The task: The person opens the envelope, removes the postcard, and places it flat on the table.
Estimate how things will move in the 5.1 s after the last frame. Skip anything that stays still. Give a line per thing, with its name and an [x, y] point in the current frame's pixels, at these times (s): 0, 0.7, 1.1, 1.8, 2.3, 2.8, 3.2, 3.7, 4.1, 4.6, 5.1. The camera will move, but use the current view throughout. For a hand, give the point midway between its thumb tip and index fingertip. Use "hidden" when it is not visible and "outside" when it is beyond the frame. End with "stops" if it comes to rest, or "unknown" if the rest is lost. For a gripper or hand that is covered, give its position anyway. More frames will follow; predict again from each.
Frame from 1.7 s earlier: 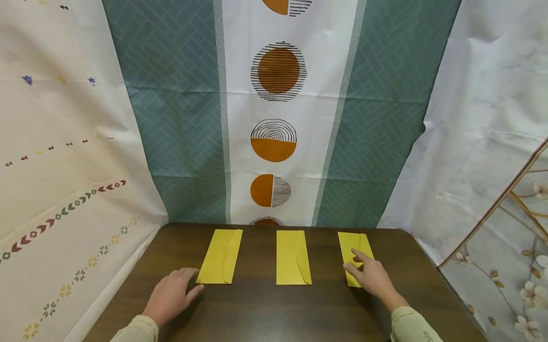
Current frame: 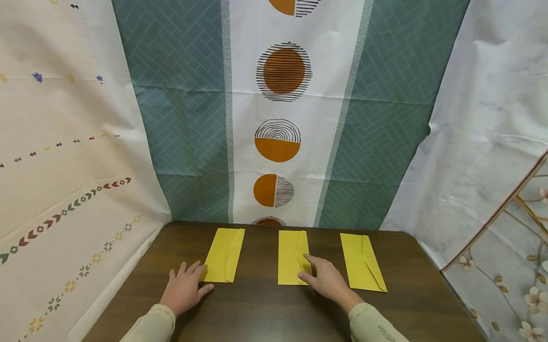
right hand: [299, 266] [276, 267] [261, 269] [241, 274] [237, 273] [232, 274] [229, 271] [230, 269] stops

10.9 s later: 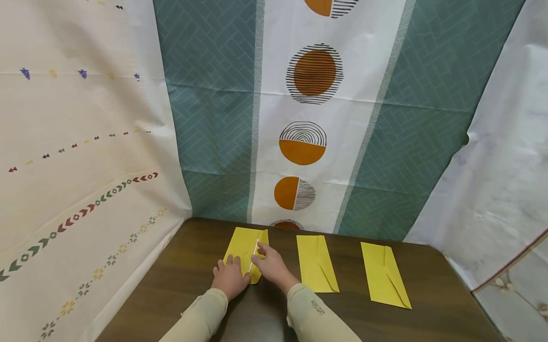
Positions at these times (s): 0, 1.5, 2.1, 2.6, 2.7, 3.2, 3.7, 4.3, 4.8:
right hand: [251, 250] [249, 257] [251, 259] [259, 261] [261, 261] [261, 259] [259, 262] [259, 261] [264, 261]

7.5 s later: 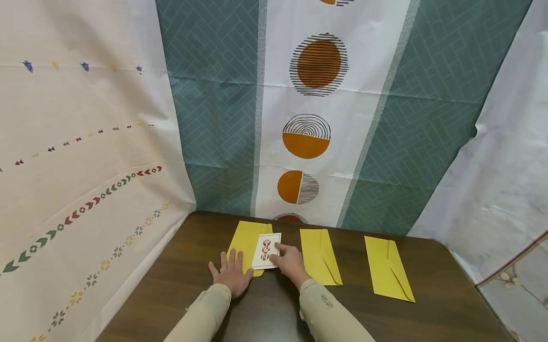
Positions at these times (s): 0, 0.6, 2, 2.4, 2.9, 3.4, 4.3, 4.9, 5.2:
white postcard with red design: [266, 250] [266, 250] [268, 251] [270, 251] [270, 249] [276, 251] [280, 249] [285, 250] [286, 250]
right hand: [270, 250] [270, 251] [270, 251] [272, 252] [271, 247] [281, 249] [285, 249] [291, 249] [293, 249]

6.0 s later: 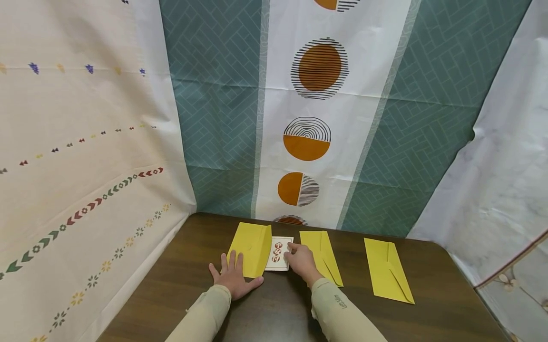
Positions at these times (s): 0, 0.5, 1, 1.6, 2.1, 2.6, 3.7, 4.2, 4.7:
right hand: [284, 249] [290, 247] [324, 247] [352, 259] [343, 260] [328, 259] [318, 263] [333, 264] [333, 272]

